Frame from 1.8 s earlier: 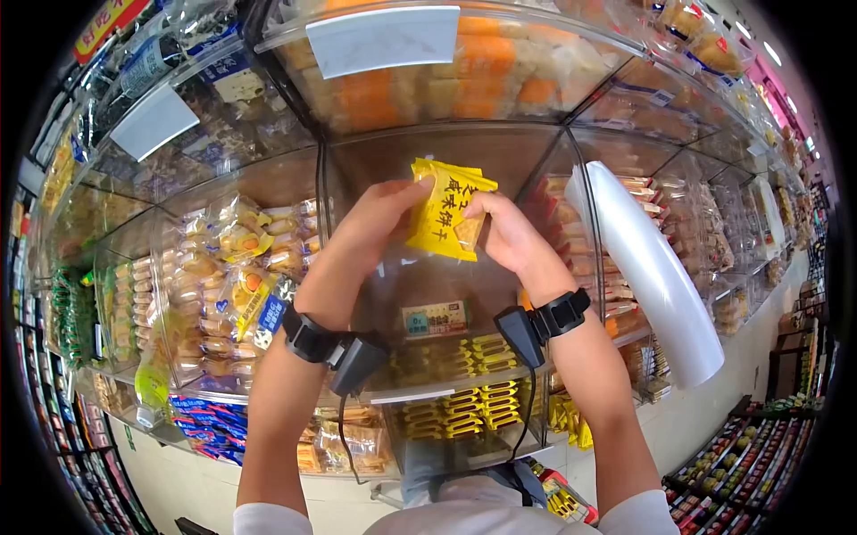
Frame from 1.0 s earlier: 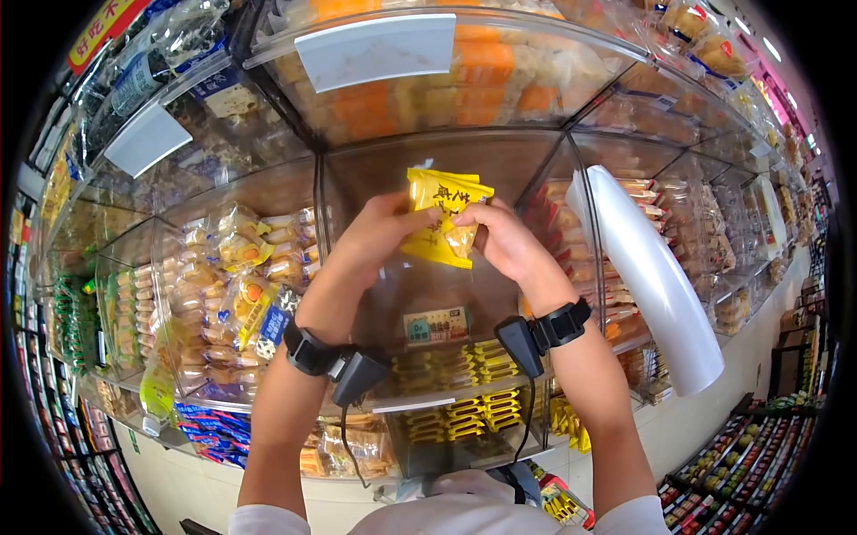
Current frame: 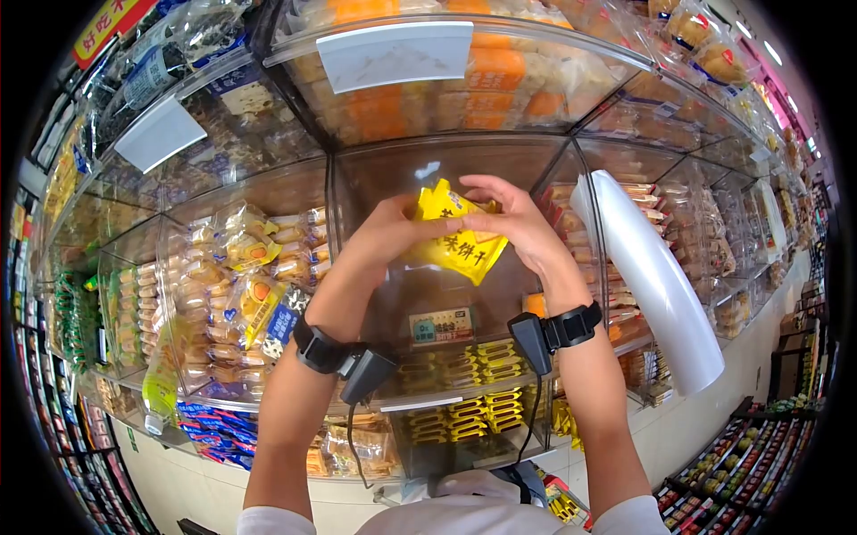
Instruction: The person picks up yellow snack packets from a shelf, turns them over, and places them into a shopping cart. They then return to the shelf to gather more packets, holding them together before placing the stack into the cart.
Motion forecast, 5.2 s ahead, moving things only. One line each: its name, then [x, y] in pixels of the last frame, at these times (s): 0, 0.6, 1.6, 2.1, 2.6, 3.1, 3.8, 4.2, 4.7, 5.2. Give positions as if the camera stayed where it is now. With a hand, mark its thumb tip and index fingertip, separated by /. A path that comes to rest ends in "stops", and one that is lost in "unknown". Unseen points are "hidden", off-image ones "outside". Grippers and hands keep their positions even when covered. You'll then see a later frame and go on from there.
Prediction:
stack of yellow snack packets: [458, 233] [449, 200] [453, 189] [451, 184] [451, 191] [449, 194] [446, 197] [440, 196] [438, 202] [439, 211]
left hand: [455, 224]/[441, 209] [441, 202]/[426, 182] [445, 221]/[431, 170] [441, 221]/[429, 164] [437, 222]/[417, 163] [442, 209]/[420, 164] [437, 207]/[421, 167] [431, 198]/[420, 175] [429, 192]/[415, 181] [436, 194]/[413, 185]
right hand: [466, 220]/[463, 183] [461, 216]/[460, 186] [458, 226]/[468, 165] [459, 226]/[469, 166] [462, 229]/[468, 168] [458, 231]/[464, 173] [454, 229]/[463, 175] [453, 227]/[475, 147] [452, 223]/[466, 175] [452, 231]/[457, 193]

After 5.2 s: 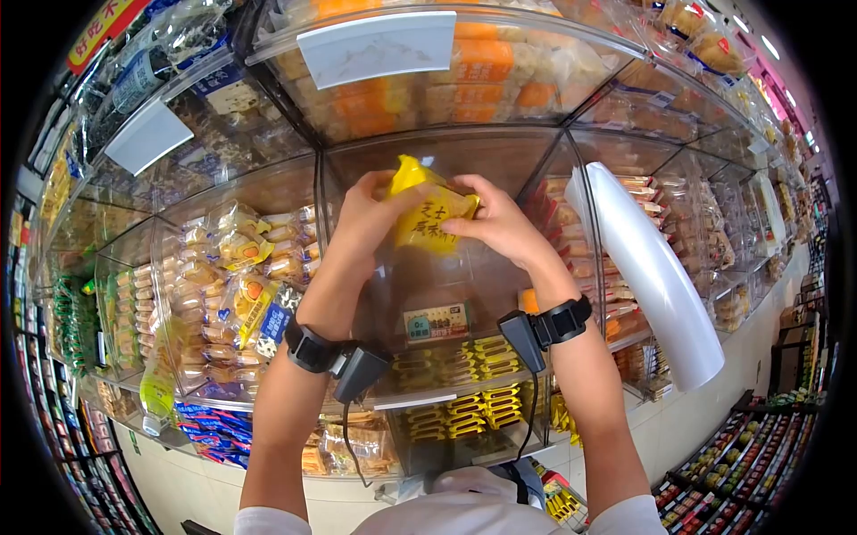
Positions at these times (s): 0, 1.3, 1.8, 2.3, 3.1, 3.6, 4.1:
stack of yellow snack packets: [430, 206] [437, 209] [442, 193] [441, 206] [584, 369] outside outside
left hand: [426, 189]/[403, 180] [436, 224]/[418, 188] [420, 171]/[401, 164] [443, 201]/[430, 185] [428, 187]/[433, 184] [415, 162]/[419, 163] [385, 212]/[386, 195]
right hand: [443, 226]/[448, 187] [447, 232]/[451, 170] [448, 207]/[454, 192] [436, 228]/[433, 200] [566, 425]/[614, 344] outside outside/[501, 534]

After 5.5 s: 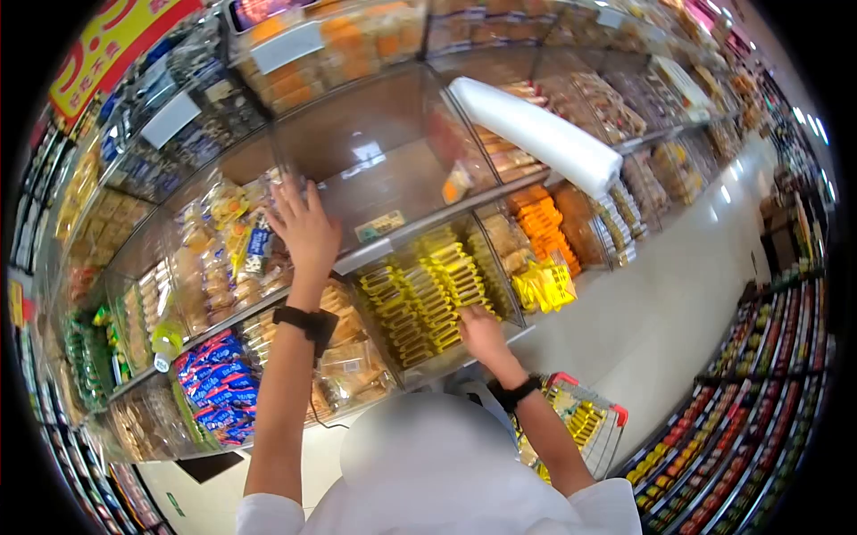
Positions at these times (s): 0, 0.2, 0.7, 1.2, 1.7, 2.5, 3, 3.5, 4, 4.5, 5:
small stack of yellow snack packets: hidden hidden hidden [392, 282] [443, 307] [421, 302] [420, 307] [415, 310] [410, 308] [412, 312] [416, 322]
left hand: [327, 215]/[309, 184] [327, 215]/[308, 189] [322, 214]/[312, 196] [322, 218]/[314, 208] [408, 314]/[374, 266] [409, 320]/[401, 296] [409, 327]/[401, 300] [405, 327]/[397, 301] [401, 326]/[393, 301] [401, 328]/[395, 304] [413, 334]/[405, 306]
right hand: [465, 324]/[464, 318] [416, 301]/[407, 286] [393, 283]/[390, 275] [403, 290]/[410, 272] [452, 318]/[457, 293] [431, 317]/[436, 289] [429, 323]/[435, 287] [431, 327]/[437, 289] [427, 327]/[430, 294] [424, 332]/[424, 304] [429, 335]/[436, 290]

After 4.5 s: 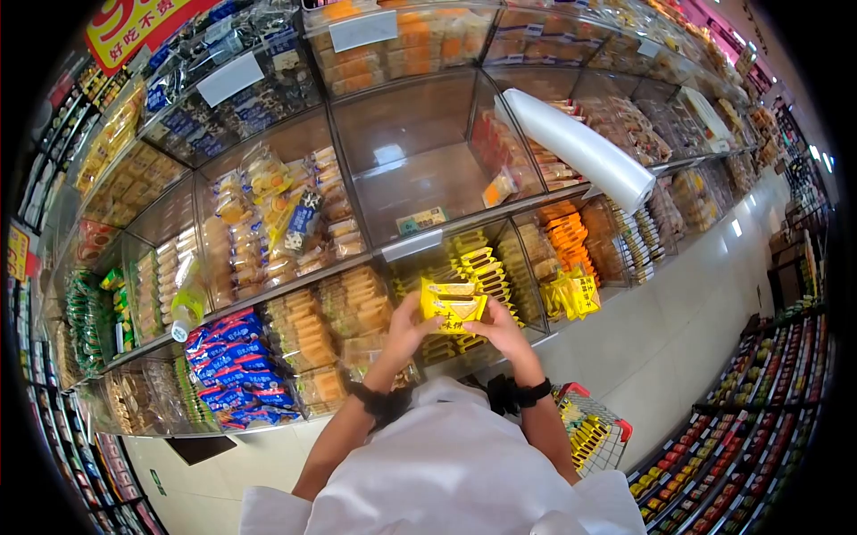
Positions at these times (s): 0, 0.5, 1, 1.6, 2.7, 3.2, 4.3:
small stack of yellow snack packets: [453, 305] [453, 316] [487, 316] [541, 378] [526, 467] [535, 462] hidden
left hand: [441, 319]/[436, 295] [451, 327]/[444, 300] [485, 328]/[480, 306] [537, 365]/[531, 336] unknown
right hand: [464, 325]/[464, 298] [464, 330]/[475, 286] [492, 327]/[505, 305] [537, 389]/[547, 373] [518, 474]/[523, 465] [532, 469]/[533, 461] [501, 329]/[510, 320]

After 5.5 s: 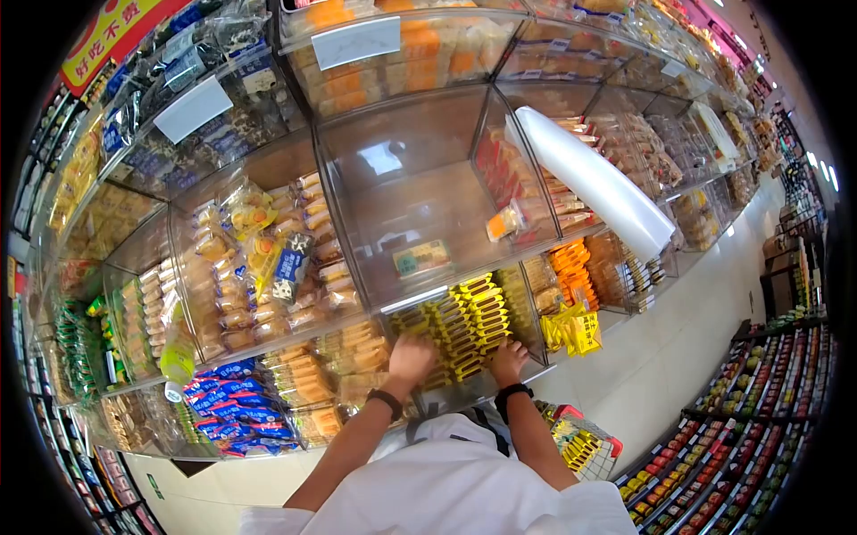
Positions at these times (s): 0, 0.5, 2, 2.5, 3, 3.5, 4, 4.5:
bunch of yellow snack packets: hidden hidden hidden hidden hidden [488, 353] [497, 349] [450, 348]
left hand: [430, 352]/[424, 350] [433, 354]/[426, 350] [430, 351]/[424, 348] [429, 352]/[424, 349] [429, 352]/[424, 349] [434, 351]/[426, 348] [441, 354]/[429, 347] [445, 364]/[441, 329]
right hand: [492, 354]/[506, 338] [495, 360]/[496, 340] [495, 354]/[495, 341] [496, 357]/[499, 343] [498, 352]/[499, 340] [502, 358]/[500, 342] [501, 362]/[509, 341] [444, 361]/[455, 333]

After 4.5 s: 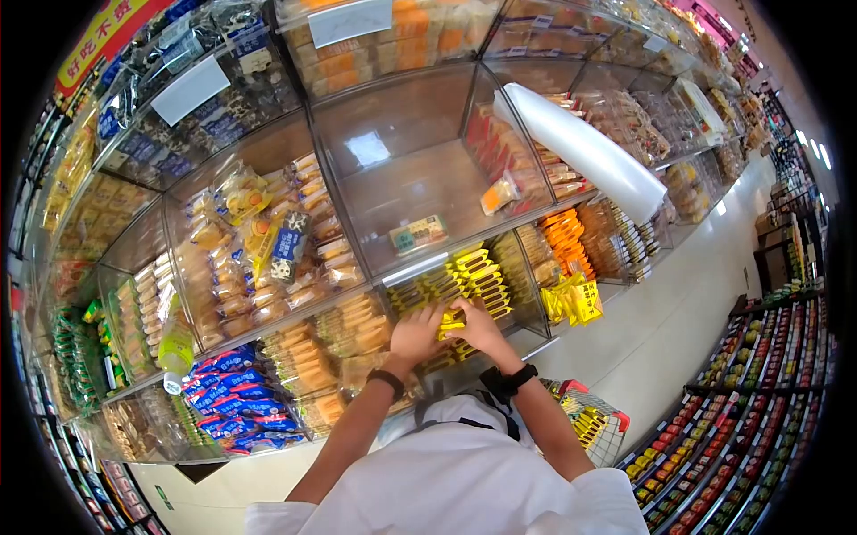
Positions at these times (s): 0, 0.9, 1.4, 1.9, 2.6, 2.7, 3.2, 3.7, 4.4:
bunch of yellow snack packets: [453, 322] [454, 321] [452, 322] [477, 317] [498, 300] [494, 296] [549, 311] [559, 262] [513, 171]
left hand: [448, 340]/[442, 303] [454, 339]/[432, 316] [453, 341]/[431, 319] [452, 332]/[434, 319] [436, 322]/[428, 323] [433, 325]/[427, 326] [527, 190]/[527, 192] [476, 152]/[491, 165] [512, 177]/[499, 151]
right hand: [447, 336]/[456, 308] [461, 332]/[466, 299] [460, 333]/[463, 305] [484, 321]/[483, 298] [507, 304]/[507, 282] [502, 301]/[504, 280] [554, 320]/[566, 299] [566, 275]/[578, 243] [518, 182]/[535, 162]

